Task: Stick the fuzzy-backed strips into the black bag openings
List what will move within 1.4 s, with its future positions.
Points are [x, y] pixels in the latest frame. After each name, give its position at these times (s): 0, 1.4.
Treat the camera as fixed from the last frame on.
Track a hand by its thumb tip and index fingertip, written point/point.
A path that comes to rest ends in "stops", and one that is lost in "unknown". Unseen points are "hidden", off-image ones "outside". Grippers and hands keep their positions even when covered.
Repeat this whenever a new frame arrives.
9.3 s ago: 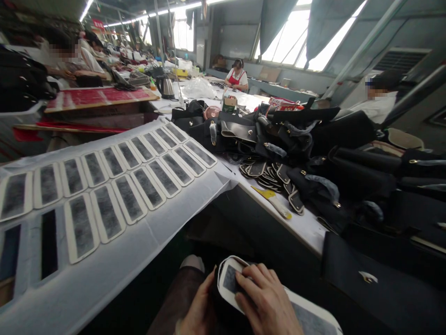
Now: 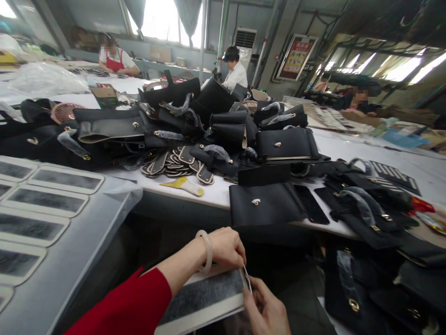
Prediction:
cream-edged gray fuzzy strip: [192, 302] [196, 294]
right hand: [244, 286]/[239, 284] [248, 272]/[242, 278]

